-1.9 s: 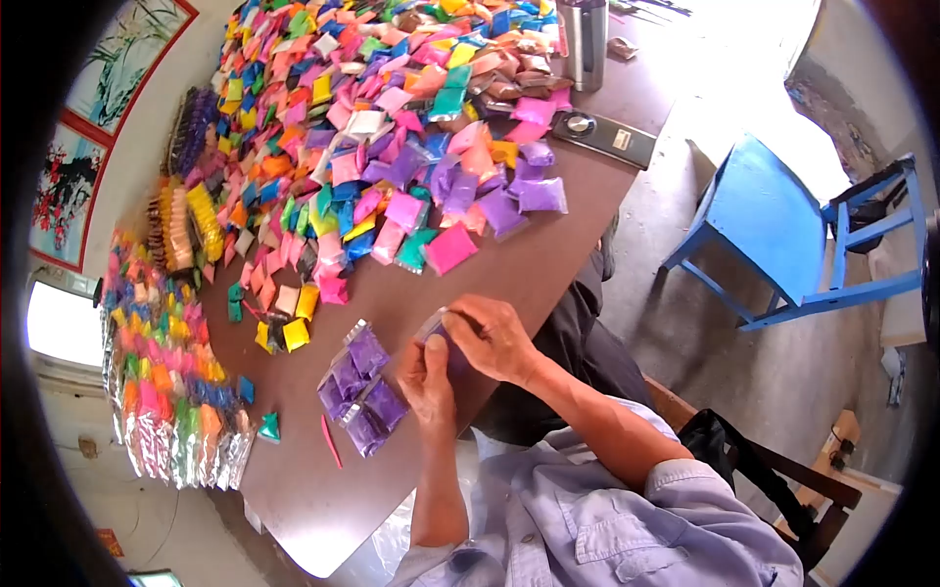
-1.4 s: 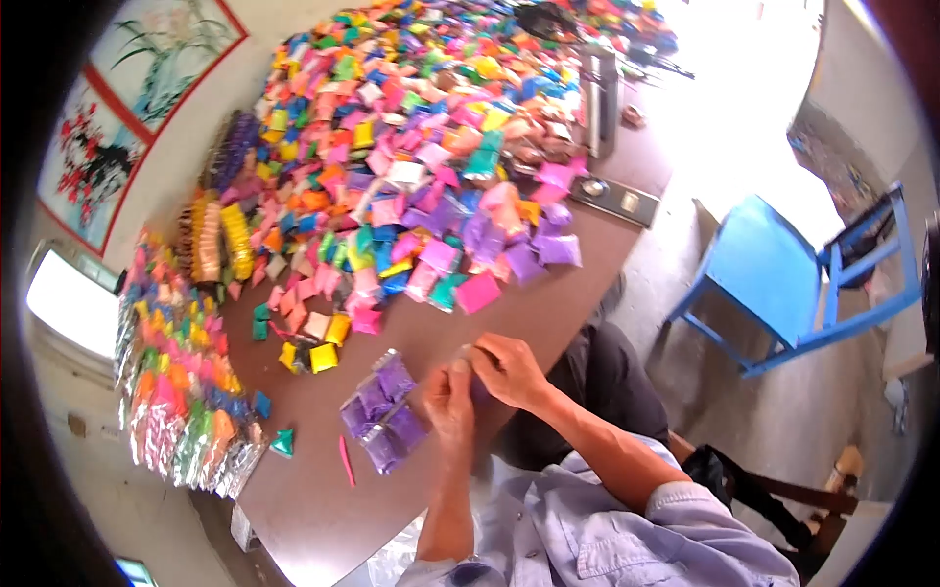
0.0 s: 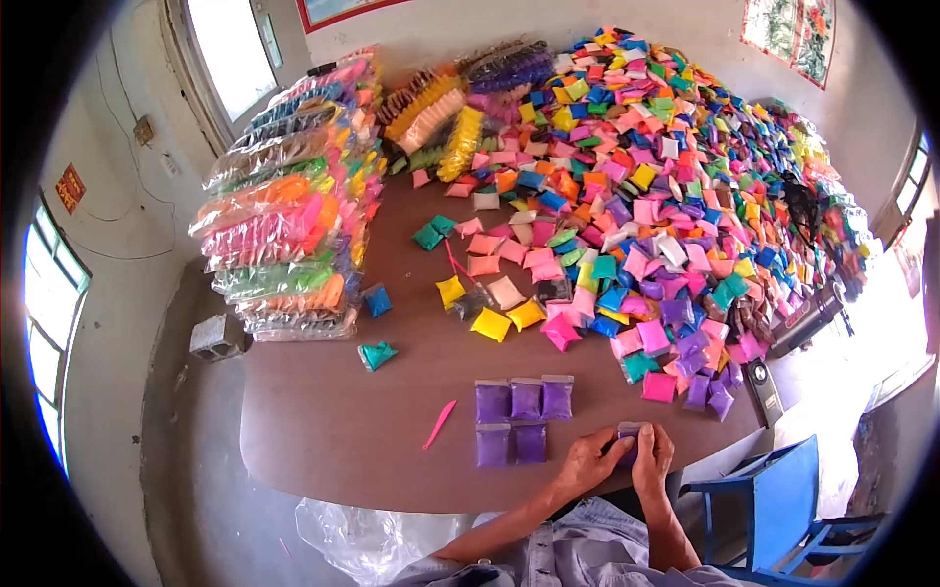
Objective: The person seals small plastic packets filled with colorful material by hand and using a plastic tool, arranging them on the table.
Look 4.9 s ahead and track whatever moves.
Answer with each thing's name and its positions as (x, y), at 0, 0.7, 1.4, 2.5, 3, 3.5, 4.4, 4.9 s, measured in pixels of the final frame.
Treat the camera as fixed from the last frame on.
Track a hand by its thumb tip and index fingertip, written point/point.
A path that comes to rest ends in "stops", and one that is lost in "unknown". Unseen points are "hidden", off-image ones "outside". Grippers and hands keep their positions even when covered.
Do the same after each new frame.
right hand: (650, 424)/(638, 430) (647, 426)/(640, 435) (638, 429)/(634, 429) (640, 428)/(636, 430) (641, 428)/(638, 429) (643, 429)/(640, 429) (642, 434)/(643, 433) (635, 441)/(634, 431)

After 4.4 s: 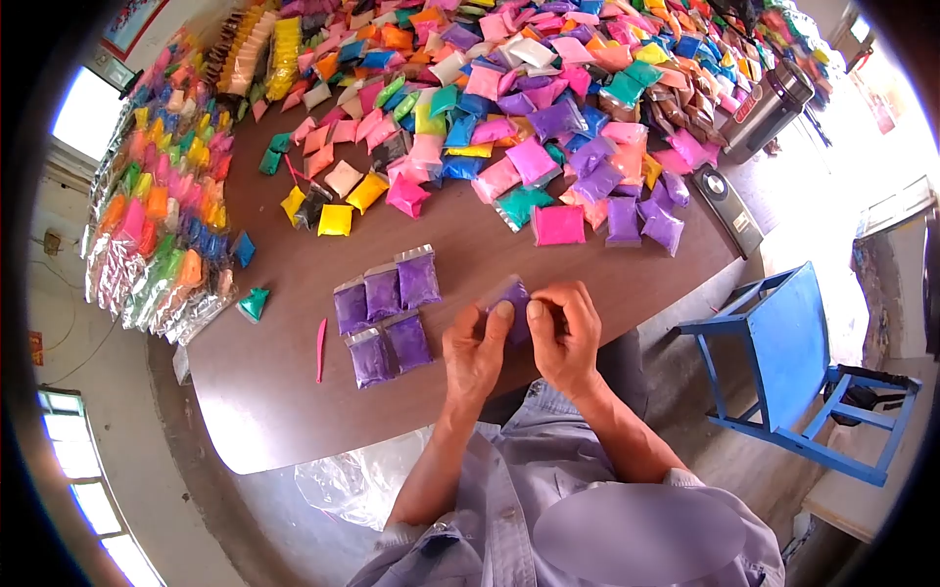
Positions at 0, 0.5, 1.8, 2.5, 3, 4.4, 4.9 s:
purple clay packet: (510, 308) (511, 301) (519, 299) (519, 290) (512, 286) (516, 325) (517, 317)
left hand: (509, 307)/(512, 312) (490, 305)/(495, 296) (526, 320)/(521, 314) (518, 315)/(512, 299) (515, 309)/(510, 292) (508, 309)/(510, 302) (517, 311)/(516, 313)
right hand: (534, 303)/(536, 300) (522, 316)/(520, 301) (532, 296)/(531, 290) (532, 294)/(533, 280) (526, 297)/(529, 282) (529, 302)/(526, 300) (529, 299)/(528, 292)

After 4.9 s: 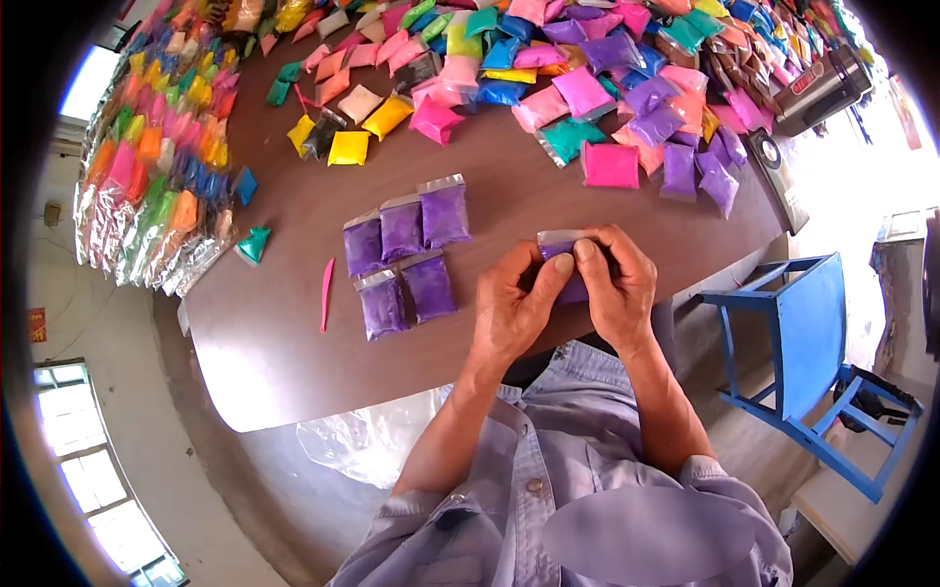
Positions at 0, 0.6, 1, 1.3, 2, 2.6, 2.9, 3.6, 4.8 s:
purple clay packet: (564, 266) (566, 241) (559, 235) (557, 230) (574, 249) (571, 258) (571, 262) (562, 266) (571, 249)
left hand: (565, 258)/(561, 260) (569, 264)/(565, 253) (560, 260)/(552, 244) (557, 257)/(547, 242) (558, 252)/(564, 243) (537, 248)/(541, 248) (558, 255)/(561, 242) (563, 261)/(554, 264) (561, 267)/(552, 248)
right hand: (580, 245)/(578, 237) (584, 241)/(583, 242) (580, 248)/(581, 233) (576, 250)/(583, 228) (592, 255)/(596, 245) (596, 250)/(596, 243) (593, 243)/(594, 237) (584, 240)/(578, 239) (597, 234)/(593, 232)

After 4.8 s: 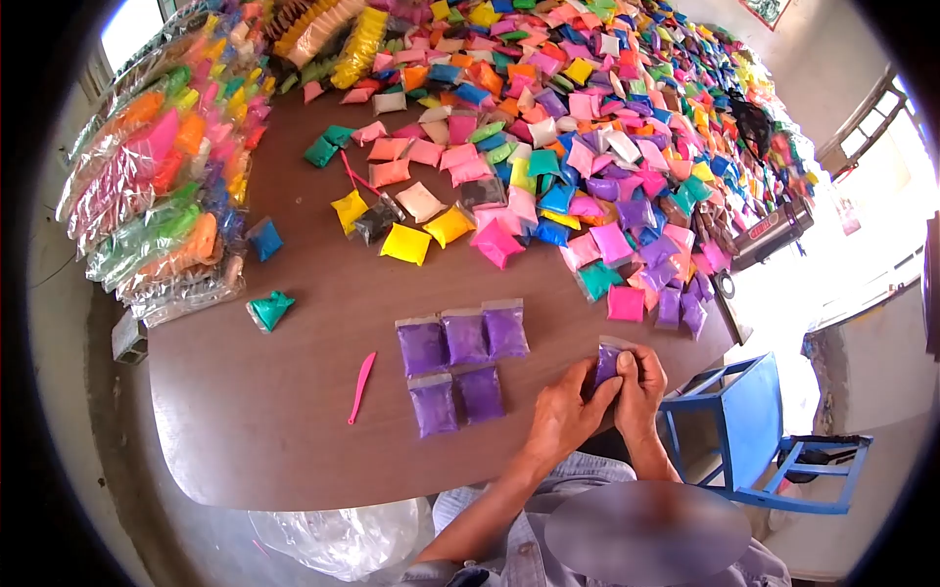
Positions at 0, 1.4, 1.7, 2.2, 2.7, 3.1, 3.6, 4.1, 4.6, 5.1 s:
purple clay packet: (611, 365) (591, 395) (564, 395) (534, 383) (527, 383) stops
purple clay packet: (634, 213) (634, 213) (634, 213) (634, 213) (634, 213) (634, 213) (634, 213) (634, 212) (644, 277) (547, 437)
left hand: (607, 378)/(597, 364) (585, 380)/(580, 373) (475, 407)/(470, 398) (336, 402)/(333, 399) (335, 401)/(334, 398) (337, 399)/(334, 395) (333, 399)/(329, 395) (332, 398)/(331, 397) (330, 397)/(329, 396) (526, 462)/(506, 437)
right hand: (623, 354)/(617, 353) (606, 378)/(605, 369) (582, 380)/(584, 366) (551, 379)/(559, 355) (545, 411)/(545, 389) (535, 413)/(538, 390) (562, 388)/(567, 369) (651, 223)/(650, 192) (649, 300)/(659, 266) (571, 440)/(568, 417)

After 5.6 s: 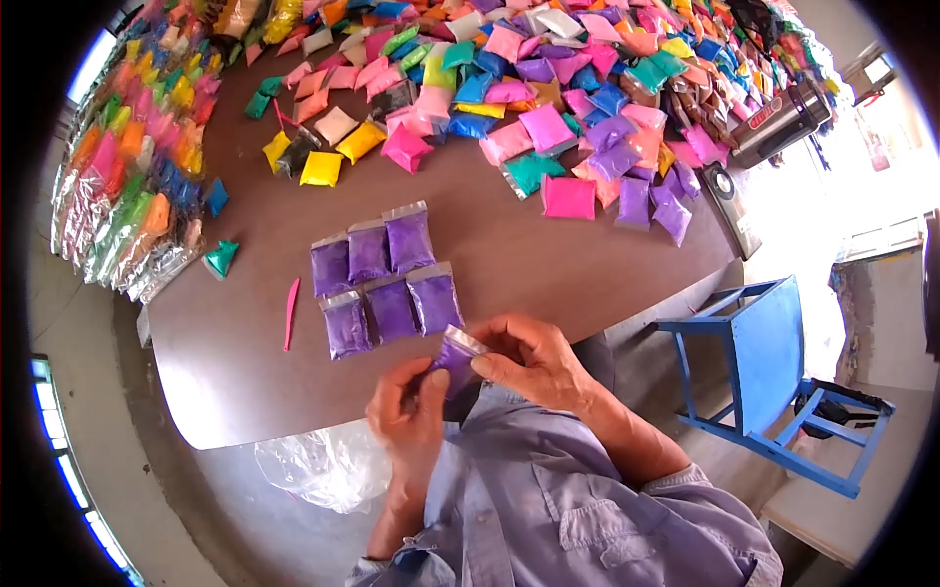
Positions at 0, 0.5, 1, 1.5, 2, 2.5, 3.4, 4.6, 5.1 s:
purple clay packet: (455, 362) (460, 365) (506, 341) (537, 303) (547, 290) (548, 283) (546, 297) (542, 289) (549, 284)
left hand: (439, 375)/(426, 359) (451, 376)/(446, 365) (499, 330)/(491, 333) (536, 297)/(525, 304) (547, 300)/(535, 309) (555, 304)/(538, 309) (540, 305)/(529, 313) stops
right hand: (478, 365)/(473, 330) (475, 371)/(466, 350) (516, 339)/(513, 325) (550, 289)/(549, 276) (563, 277)/(564, 272) (563, 273)/(564, 263) (560, 281)/(556, 281) (558, 277)/(553, 276) (565, 272)/(558, 269)

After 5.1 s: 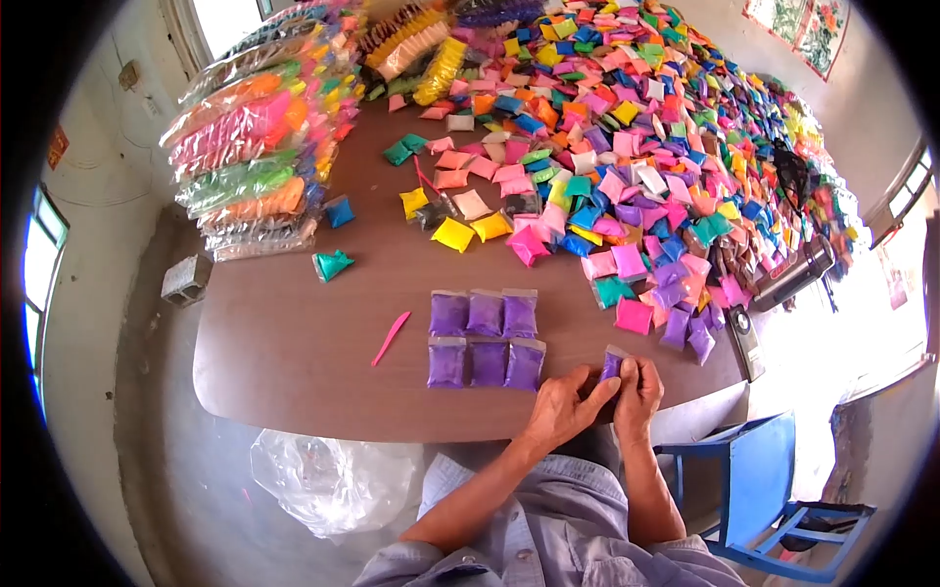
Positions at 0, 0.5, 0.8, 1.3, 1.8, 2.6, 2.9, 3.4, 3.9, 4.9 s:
purple clay packet: (614, 368) (615, 369) (602, 381) (600, 386) (603, 377) (609, 371) (603, 376) (600, 382) (600, 384) (610, 366)
right hand: (627, 361)/(621, 360) (628, 361)/(623, 362) (617, 369)/(615, 367) (614, 370)/(613, 371) (618, 365)/(615, 366) (626, 364)/(621, 363) (617, 368)/(615, 368) (614, 371)/(612, 371) (609, 375)/(608, 372) (625, 364)/(622, 362)

